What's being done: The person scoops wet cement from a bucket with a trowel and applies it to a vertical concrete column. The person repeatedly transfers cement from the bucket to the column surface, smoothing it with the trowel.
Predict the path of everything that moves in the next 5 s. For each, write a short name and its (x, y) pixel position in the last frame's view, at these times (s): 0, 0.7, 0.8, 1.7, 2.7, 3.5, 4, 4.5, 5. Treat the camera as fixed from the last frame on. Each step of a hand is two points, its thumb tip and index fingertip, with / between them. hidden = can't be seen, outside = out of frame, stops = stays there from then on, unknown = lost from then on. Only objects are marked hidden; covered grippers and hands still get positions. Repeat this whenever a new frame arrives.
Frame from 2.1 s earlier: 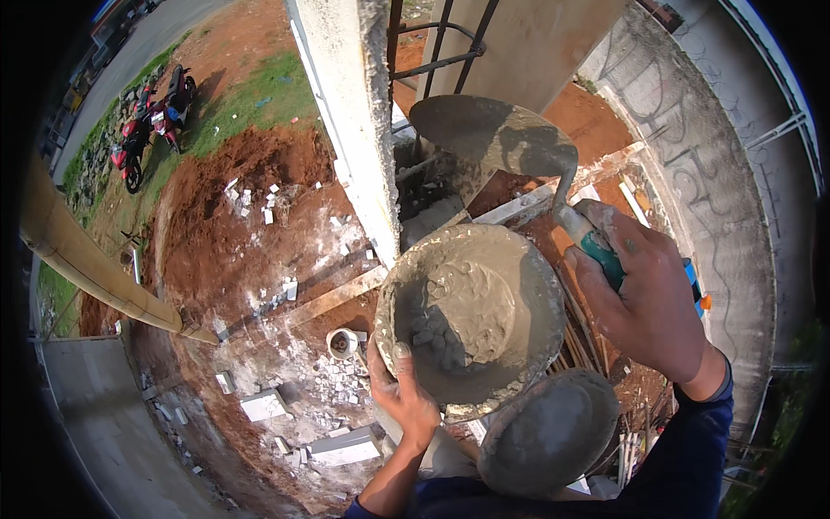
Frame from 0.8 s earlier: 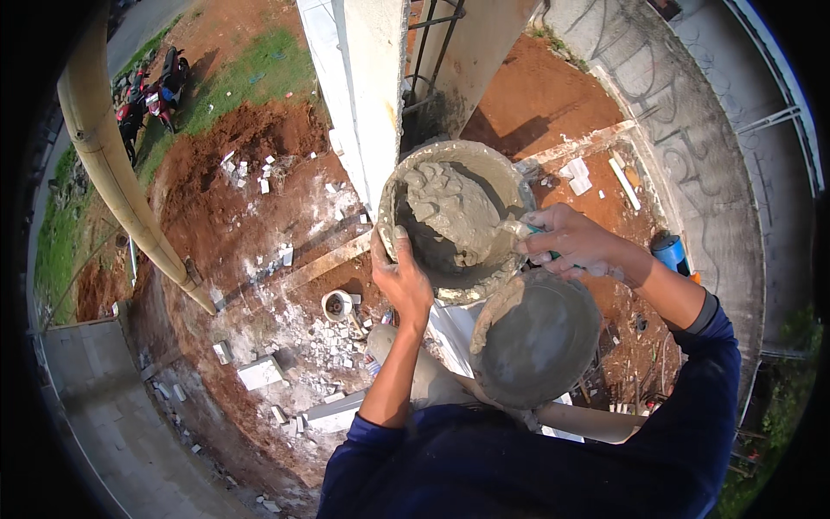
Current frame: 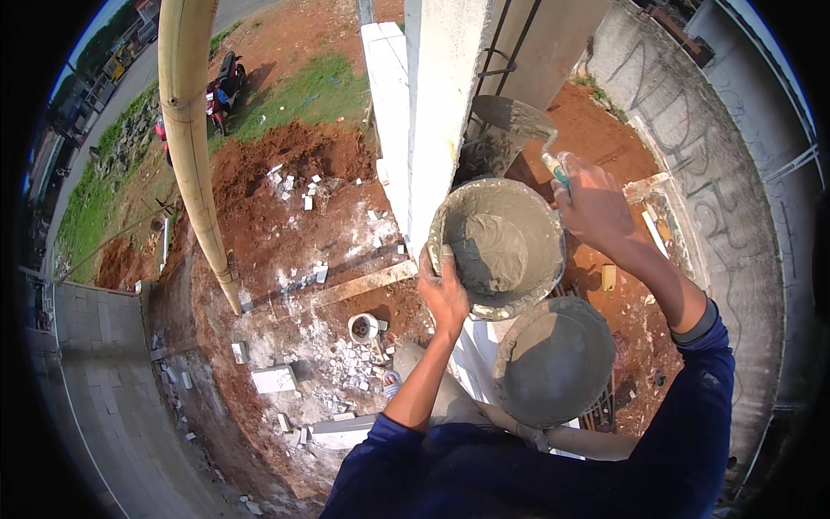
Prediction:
green-handled trowel: (527, 132) (527, 253) (533, 261) (534, 220) (545, 197) (422, 381) (400, 388) (416, 382) (470, 337)
cement-caked bucket: (497, 248) (509, 240) (510, 243) (500, 253) (493, 241) (389, 388) (389, 383) (413, 370) (410, 340)
left hand: (450, 250)/(439, 240) (467, 242)/(449, 234) (471, 247)/(451, 233) (451, 249)/(437, 240) (453, 254)/(445, 237) (365, 411)/(345, 376) (366, 412)/(339, 359) (379, 401)/(364, 350) (373, 369)/(358, 325)
right hand: (563, 183)/(570, 173) (535, 276)/(538, 266) (539, 281)/(539, 278) (568, 239)/(573, 247) (586, 219)/(592, 216) (455, 424)/(463, 403) (423, 419)/(427, 409) (439, 420)/(439, 410) (501, 366)/(496, 367)

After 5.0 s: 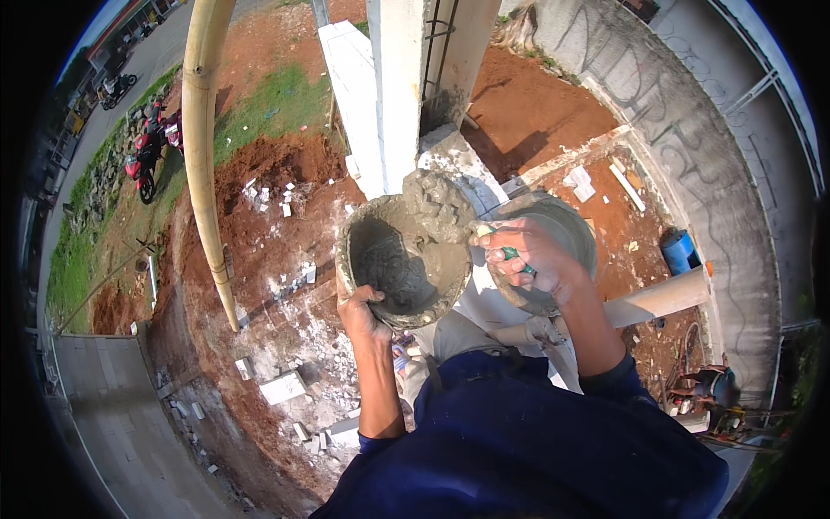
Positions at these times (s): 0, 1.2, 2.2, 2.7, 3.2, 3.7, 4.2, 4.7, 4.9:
green-handled trowel: (454, 221) (420, 281) (415, 256) (463, 101) (445, 118) (405, 269) (410, 300) (413, 291) (419, 259)
cement-caked bucket: (405, 259) (386, 297) (404, 265) (408, 287) (390, 295) (393, 273) (398, 275) (407, 267) (411, 251)
left hand: (377, 292)/(355, 258) (371, 320)/(340, 290) (381, 298)/(354, 261) (383, 315)/(359, 283) (372, 325)/(346, 297) (379, 299)/(345, 265) (386, 311)/(353, 266) (385, 305)/(363, 265) (387, 286)/(359, 246)
right hand: (488, 239)/(485, 245) (439, 311)/(443, 293) (450, 283)/(450, 282) (462, 111)/(461, 118) (443, 170)/(451, 172) (426, 307)/(426, 287) (420, 325)/(422, 323) (441, 308)/(440, 311) (455, 285)/(450, 289)

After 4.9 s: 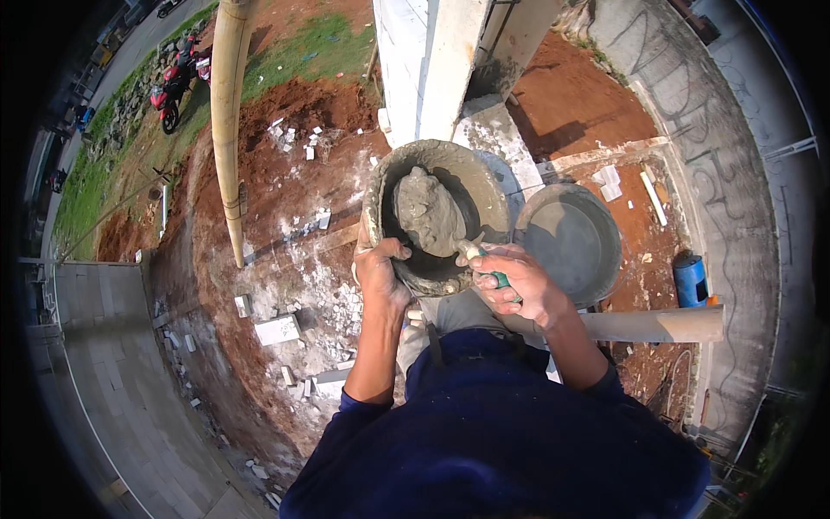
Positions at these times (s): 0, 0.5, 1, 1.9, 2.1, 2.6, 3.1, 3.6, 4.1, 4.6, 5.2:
green-handled trowel: (444, 227) (512, 69) (463, 229) (430, 252) (439, 219) (526, 86) (514, 93) (407, 225) (438, 246) (429, 254) (457, 214)
cement-caked bucket: (436, 217) (441, 224) (418, 239) (428, 227) (433, 218) (422, 227) (407, 242) (409, 225) (417, 226) (436, 218) (433, 212)
left hand: (405, 250)/(382, 203) (411, 249)/(390, 208) (395, 272)/(372, 227) (397, 264)/(376, 215) (398, 250)/(378, 209) (386, 260)/(367, 221) (376, 278)/(353, 235) (376, 258)/(362, 206) (405, 240)/(399, 187) (411, 242)/(396, 182) (397, 238)/(380, 202)
right hand: (476, 262)/(470, 264) (489, 85)/(489, 91) (484, 269)/(493, 248) (453, 276)/(443, 280) (477, 254)/(466, 257) (525, 113)/(522, 117) (509, 145)/(515, 144) (428, 273)/(429, 248) (444, 271)/(448, 262) (448, 269)/(442, 274) (494, 245)/(479, 247)

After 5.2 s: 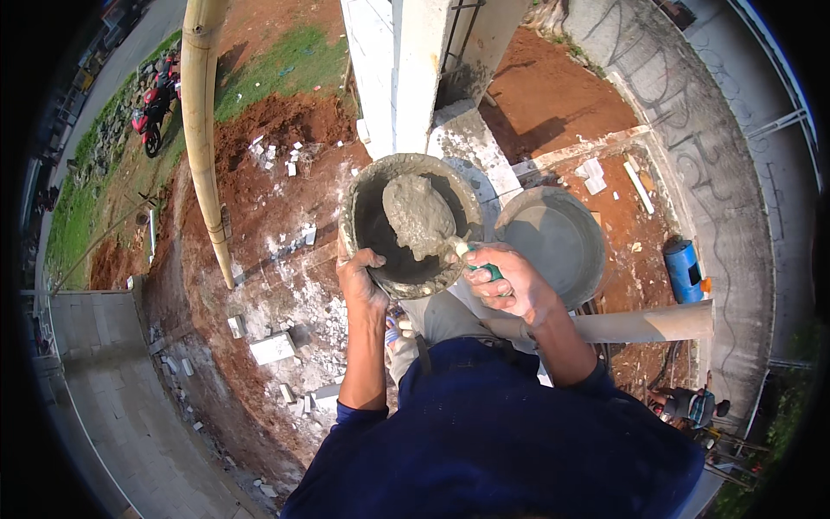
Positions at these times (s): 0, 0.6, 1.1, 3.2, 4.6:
green-handled trowel: (433, 227) (467, 62) (446, 203) (484, 129) (374, 302)
cement-caked bucket: (411, 226) (395, 248) (373, 253) (337, 320) (365, 280)
left hand: (377, 255)/(357, 220) (365, 276)/(346, 244) (357, 283)/(331, 240) (322, 360)/(318, 353) (339, 309)/(333, 268)
right hand: (473, 256)/(458, 259) (459, 83)/(461, 86) (465, 263)/(472, 242) (515, 168)/(501, 166) (389, 331)/(390, 320)

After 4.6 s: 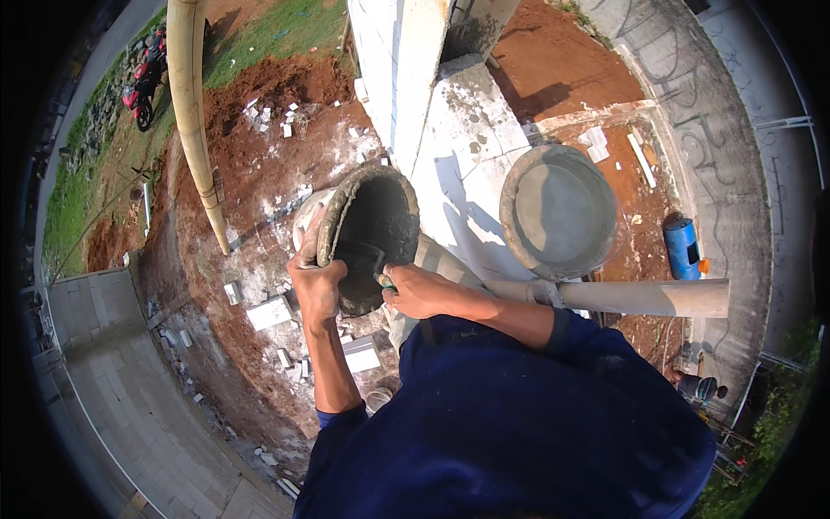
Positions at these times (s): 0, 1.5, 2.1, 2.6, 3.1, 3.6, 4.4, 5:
green-handled trowel: (372, 263) (507, 12) (521, 78) (708, 187) (614, 404) (560, 401) (590, 401) (593, 399)
cement-caked bucket: (363, 239) (314, 315) (152, 383) (195, 338) (195, 338) hidden hidden hidden
left hand: (335, 271)/(328, 227) (321, 333)/(319, 331) (175, 375)/(181, 403) (304, 198)/(311, 196) (478, 114)/(442, 105) (471, 125)/(447, 106) (472, 122)/(435, 110) (486, 132)/(461, 114)
right hand: (388, 294)/(389, 282) (485, 59)/(487, 51) (533, 143)/(534, 149) (622, 271)/(635, 255) (597, 371)/(601, 370) (582, 378)/(590, 380) (568, 378)/(583, 386) (595, 370)/(615, 377)

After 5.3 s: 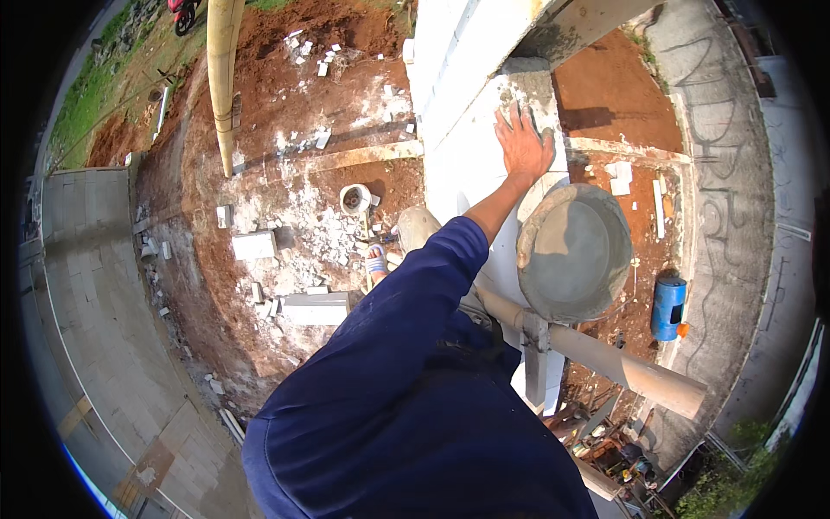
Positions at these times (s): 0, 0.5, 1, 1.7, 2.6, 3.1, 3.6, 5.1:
green-handled trowel: (590, 423) (751, 351) (627, 170) (633, 173) (606, 146) (567, 182) (582, 147) (567, 164)
cement bucket with wire handle: (573, 253) (573, 253) (571, 248) (556, 213) (559, 178) (561, 168) (554, 150) (554, 158)
left hand: (546, 134)/(522, 109) (489, 233)/(498, 227) (520, 257)/(526, 263) (548, 134)/(537, 137) (526, 206)/(498, 174) (529, 187)/(510, 148) (502, 150)/(499, 122) (532, 160)/(509, 125)
right hand: (594, 407)/(604, 420) (719, 356)/(727, 348) (633, 225)/(627, 213) (619, 216)/(612, 207) (625, 192)/(628, 177) (572, 199)/(578, 205) (606, 171)/(612, 180) (578, 197)/(581, 196)

